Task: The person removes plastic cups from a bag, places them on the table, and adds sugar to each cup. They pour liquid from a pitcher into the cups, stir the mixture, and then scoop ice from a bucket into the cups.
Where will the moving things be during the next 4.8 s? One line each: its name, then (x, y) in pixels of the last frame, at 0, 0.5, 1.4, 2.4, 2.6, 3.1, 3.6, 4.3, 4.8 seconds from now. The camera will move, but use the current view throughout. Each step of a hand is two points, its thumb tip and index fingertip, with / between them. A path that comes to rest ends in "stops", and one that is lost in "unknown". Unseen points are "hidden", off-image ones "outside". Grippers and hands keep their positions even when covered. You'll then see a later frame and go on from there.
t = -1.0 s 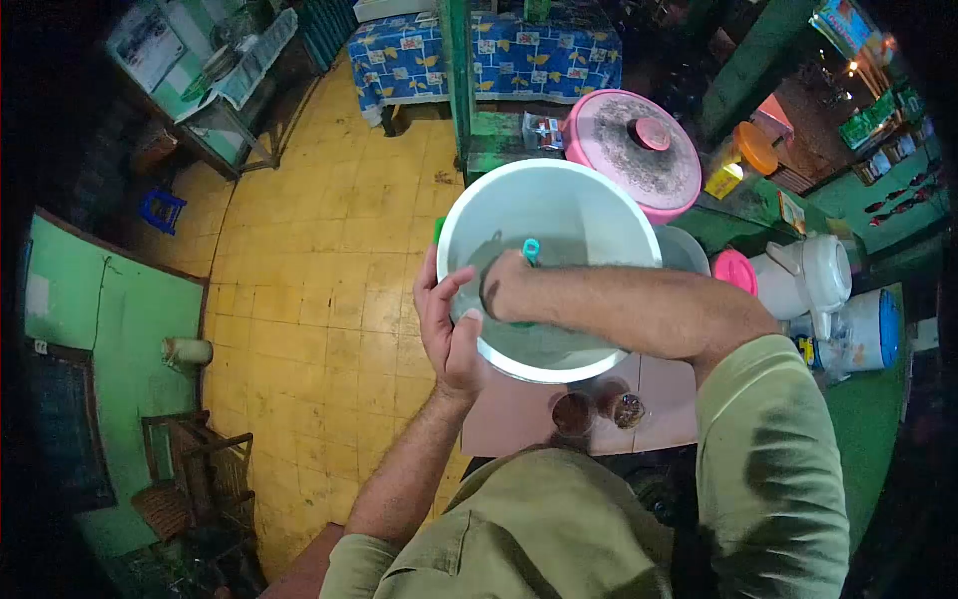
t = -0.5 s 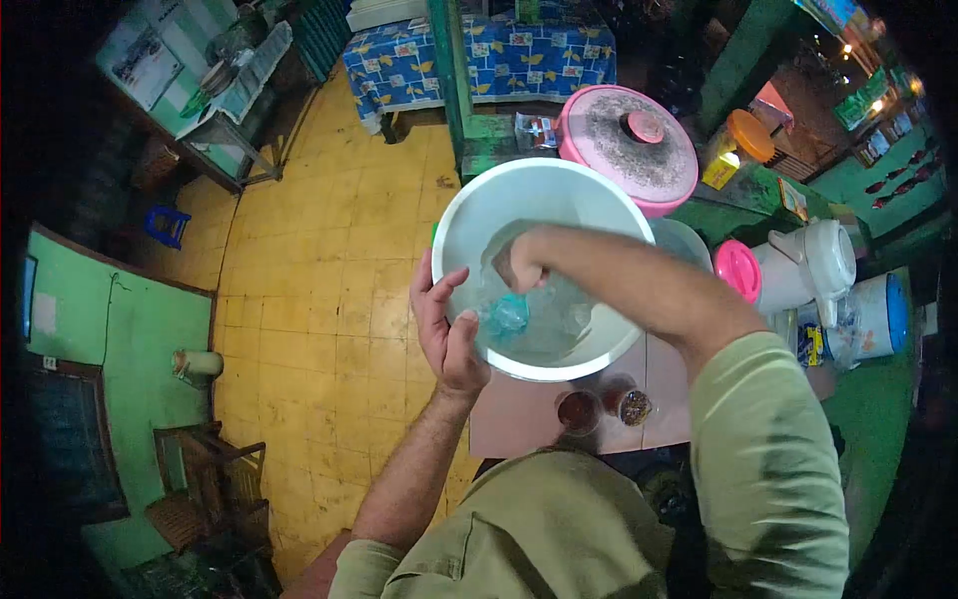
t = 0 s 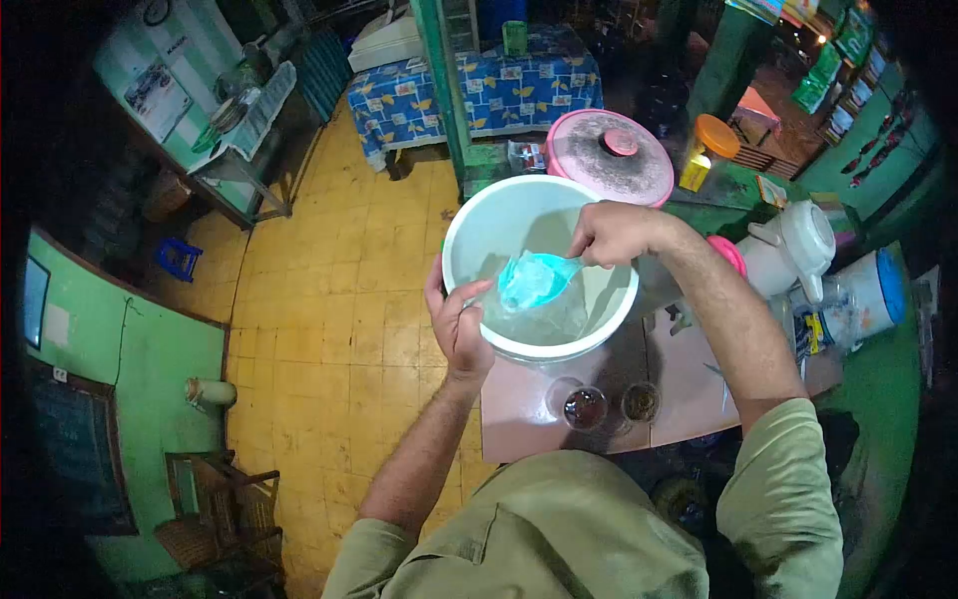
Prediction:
turquoise plastic scoop: (537, 279) (534, 264) (532, 255) (517, 299) (512, 293) (630, 372) (659, 355) (504, 290) (562, 305)
left hand: (475, 306)/(488, 280) (473, 305)/(479, 280) (477, 301)/(475, 276) (473, 302)/(476, 274) (475, 301)/(478, 272) (476, 301)/(478, 267) (474, 301)/(475, 266) (475, 303)/(463, 269) (474, 302)/(482, 272)
right hand: (598, 257)/(572, 255) (522, 274)/(522, 267) (515, 283)/(513, 276) (557, 271)/(544, 273) (561, 269)/(547, 269) (685, 363)/(667, 353) (716, 359)/(713, 354) (524, 274)/(519, 273) (608, 272)/(589, 276)

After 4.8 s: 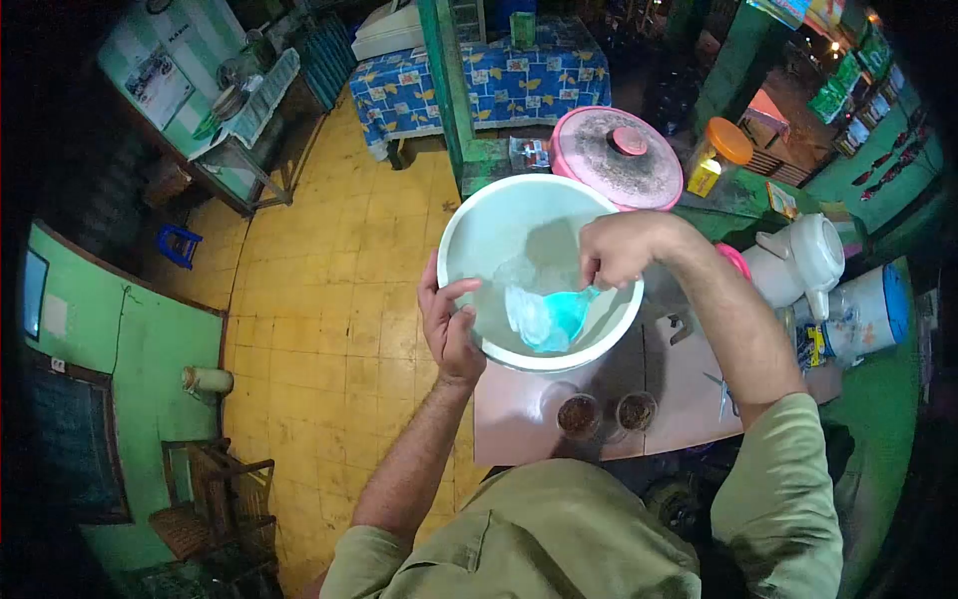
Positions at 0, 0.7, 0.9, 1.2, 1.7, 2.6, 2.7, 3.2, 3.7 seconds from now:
turquoise plastic scoop: (560, 314) (658, 380) (668, 410) (716, 372) (534, 282) (536, 302) (543, 304) (617, 419) (553, 290)
left hand: (467, 310)/(476, 279) (468, 306)/(481, 278) (469, 306)/(482, 279) (468, 305)/(482, 279) (467, 307)/(456, 271) (465, 307)/(462, 272) stops
right hand: (609, 282)/(589, 285) (718, 380)/(695, 364) (706, 411)/(699, 401) (754, 391)/(752, 385) (526, 266)/(524, 261) (589, 264)/(571, 262) (618, 279)/(597, 272) (655, 412)/(654, 406) (626, 233)/(626, 213)

